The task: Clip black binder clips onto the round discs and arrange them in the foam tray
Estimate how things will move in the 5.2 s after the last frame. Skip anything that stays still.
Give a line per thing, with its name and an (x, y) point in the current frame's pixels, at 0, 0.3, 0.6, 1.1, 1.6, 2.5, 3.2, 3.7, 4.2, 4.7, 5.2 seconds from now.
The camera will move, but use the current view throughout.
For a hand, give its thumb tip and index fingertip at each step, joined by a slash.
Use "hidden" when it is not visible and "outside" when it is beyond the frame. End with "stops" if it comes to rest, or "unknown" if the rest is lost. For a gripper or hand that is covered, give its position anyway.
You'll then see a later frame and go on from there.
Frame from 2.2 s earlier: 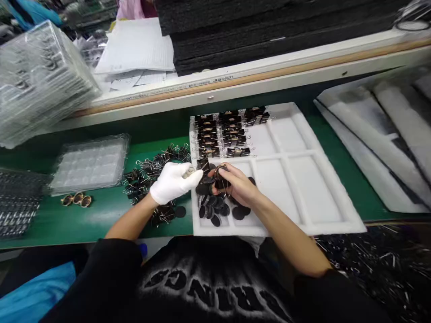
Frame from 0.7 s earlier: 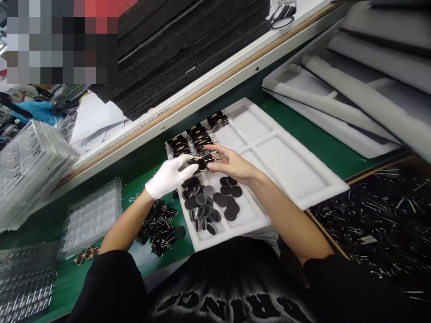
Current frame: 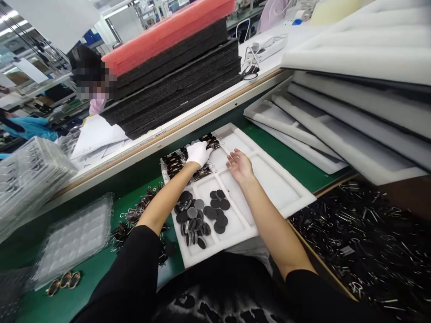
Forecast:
gold watch case with black disc and clip: (207, 160) (210, 154) (212, 149) stops
black binder clip: (202, 163) (205, 158) (208, 153) stops
round black disc: hidden hidden (216, 195) (217, 198) (207, 187) (201, 191) (196, 190) (187, 201) (181, 205) (185, 209) (185, 206)
gold watch case: (75, 279) (75, 279) (75, 279) (90, 275) (103, 271) (115, 266) (123, 262) (136, 237) (184, 207) (188, 211) (187, 208)
left hand: (212, 149)/(207, 148) (210, 150)/(205, 144) (192, 190)/(192, 182) (79, 277)/(67, 279) (109, 269)/(107, 267) (88, 273)/(91, 272) (128, 260)/(118, 259) (143, 236)/(129, 233) (190, 206)/(180, 201) (173, 205)/(167, 204) (143, 214)/(134, 227)
right hand: (233, 150)/(236, 150) (228, 152)/(228, 150) (218, 195)/(216, 192) (218, 199)/(223, 199) (204, 182)/(207, 184) (194, 186)/(201, 187) (191, 188)/(195, 185) (185, 203)/(191, 195) (189, 207)/(183, 207) (182, 211)/(185, 206) (182, 210)/(185, 206)

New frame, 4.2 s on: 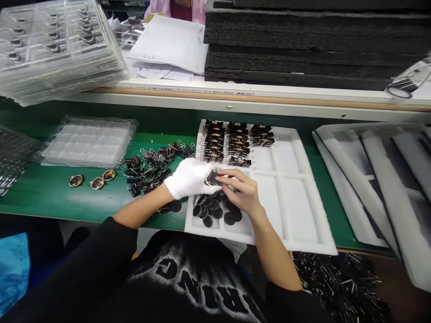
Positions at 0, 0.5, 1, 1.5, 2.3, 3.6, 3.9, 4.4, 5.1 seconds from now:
round black disc: (215, 178) (216, 183) (219, 182) (220, 189) (228, 171) (231, 172) (222, 177) (217, 184) (222, 189)
gold watch case: (211, 179) (214, 186) (217, 184) (218, 190) (226, 172) (230, 173) (221, 177) (215, 185) (220, 191)
black binder clip: hidden hidden (164, 160) (206, 179) (215, 175) (228, 178) (228, 181) (228, 185) (227, 191)
black binder clip: hidden hidden hidden hidden hidden (172, 152) (178, 154) (205, 176) (208, 188)
left hand: (219, 183)/(210, 172) (205, 172)/(195, 166) (166, 160)/(153, 167) (212, 186)/(189, 185) (210, 179)/(195, 187) (170, 152)/(166, 154) (177, 153)/(174, 158) (207, 182)/(189, 184) (201, 190)/(186, 187)
right hand: (221, 184)/(216, 181) (215, 185)/(215, 180) (218, 184)/(217, 181) (217, 195)/(217, 187) (228, 172)/(227, 169) (231, 166)/(229, 167) (220, 176)/(219, 173) (212, 186)/(209, 182) (217, 196)/(216, 193)

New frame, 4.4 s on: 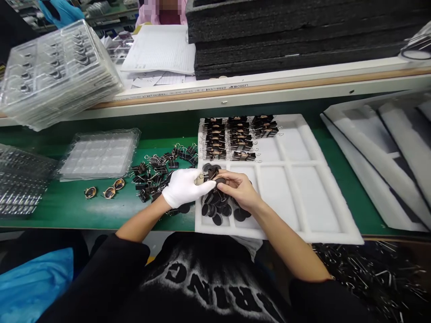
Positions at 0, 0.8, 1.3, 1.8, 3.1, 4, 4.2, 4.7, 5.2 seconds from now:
round black disc: (221, 182) (227, 186) (228, 187) (225, 172) hidden hidden hidden hidden hidden
gold watch case: (220, 183) (227, 188) (227, 190) (224, 175) hidden (267, 139) stops
black binder clip: (233, 181) (233, 188) (235, 188) hidden (283, 133) (275, 139) stops
black binder clip: (209, 175) (214, 187) (217, 188) (217, 173) hidden (260, 141) stops
round black disc: hidden hidden hidden hidden (255, 199) (255, 199) (255, 199) (246, 188) (225, 174)
gold watch case: hidden hidden hidden hidden (123, 184) (123, 184) (121, 185) (117, 188) (191, 186)
left hand: (211, 181)/(194, 185) (206, 189)/(191, 188) (210, 192)/(194, 190) unknown
right hand: (216, 185)/(213, 180) (223, 194)/(221, 191) (225, 196)/(220, 195) (227, 175)/(221, 176) (317, 150)/(315, 140) (263, 159)/(261, 151) (251, 168)/(255, 156) (242, 189)/(241, 184) (230, 171)/(228, 167)

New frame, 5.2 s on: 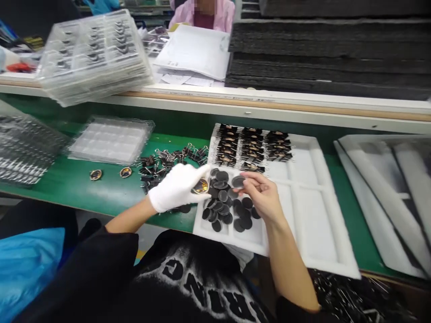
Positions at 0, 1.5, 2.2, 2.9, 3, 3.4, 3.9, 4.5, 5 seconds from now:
round black disc: (238, 182) (235, 185) (236, 185) (237, 185) (242, 177) (249, 174) (254, 174) (255, 174) (248, 176)
gold watch case: (200, 187) (232, 186) (232, 187) (233, 187) (239, 179) (247, 175) (251, 174) (251, 174) (244, 177)
black binder clip: hidden hidden (231, 174) (227, 175) (227, 172) (231, 175) (242, 174) (242, 177) (244, 182)
left hand: (207, 191)/(207, 164) (185, 161)/(180, 160) (230, 179)/(216, 180) (224, 182)/(206, 178) (222, 178)/(205, 177) (227, 179)/(207, 183) (238, 181)/(220, 185) (229, 176)/(219, 179) (190, 142)/(182, 146)
right hand: (242, 180)/(239, 175) (234, 184)/(232, 182) (230, 190)/(231, 187) (235, 187)/(235, 183) (242, 178)/(241, 176) (249, 171)/(247, 171) (252, 171)/(248, 172) (255, 170)/(252, 172) (243, 170)/(243, 173)

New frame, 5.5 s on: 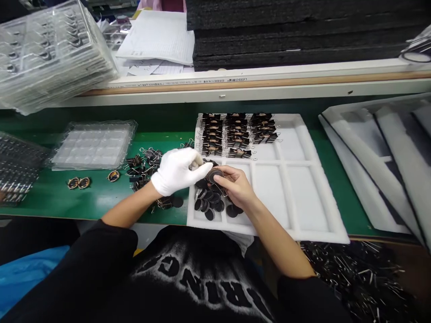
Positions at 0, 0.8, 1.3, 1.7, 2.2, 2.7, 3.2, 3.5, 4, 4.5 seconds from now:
round black disc: (216, 175) (225, 175) (226, 176) (229, 177) (227, 172) (220, 167) (215, 172) (217, 170) (217, 173) hidden
gold watch case: (215, 176) (222, 176) (224, 179) (227, 179) (226, 176) (220, 170) (216, 174) (217, 173) (216, 176) (265, 139)
black binder clip: hidden hidden hidden (235, 179) (230, 175) (226, 171) (224, 174) (227, 174) (252, 156) (274, 140)
black binder clip: (204, 165) (205, 168) (214, 176) (216, 173) (218, 173) (213, 170) (207, 174) (208, 172) (209, 173) (254, 140)
left hand: (209, 165)/(199, 167) (200, 164)/(179, 167) (210, 172)/(188, 174) (209, 170)/(195, 172) (213, 179)/(217, 161) (207, 169)/(207, 172) (207, 181)/(209, 181) (209, 180)/(208, 175) (204, 175)/(209, 165) (257, 145)/(243, 143)
right hand: (214, 178)/(211, 172) (220, 175)/(218, 171) (218, 181)/(216, 173) (220, 181)/(217, 172) (225, 175)/(217, 170) (216, 183)/(221, 152) (211, 178)/(214, 173) (215, 178)/(217, 172) (221, 178)/(219, 176) (313, 155)/(312, 143)

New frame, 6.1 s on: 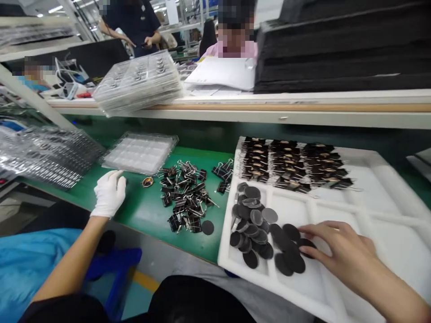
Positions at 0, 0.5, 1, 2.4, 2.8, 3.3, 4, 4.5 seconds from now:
round black disc: (306, 247) (295, 230) (280, 208) (253, 191) (253, 190) (252, 193) (251, 197) (243, 206)
gold watch case: (147, 181) (147, 184) (147, 185) (247, 194) (247, 192) (250, 193) (251, 197) (242, 205)
left hand: (123, 178)/(124, 173) (153, 188)/(150, 179) (152, 189)/(151, 184) (253, 203)/(243, 188) (250, 194)/(243, 188) (249, 189)/(241, 186) (224, 196)/(214, 195) (245, 182)/(238, 189)

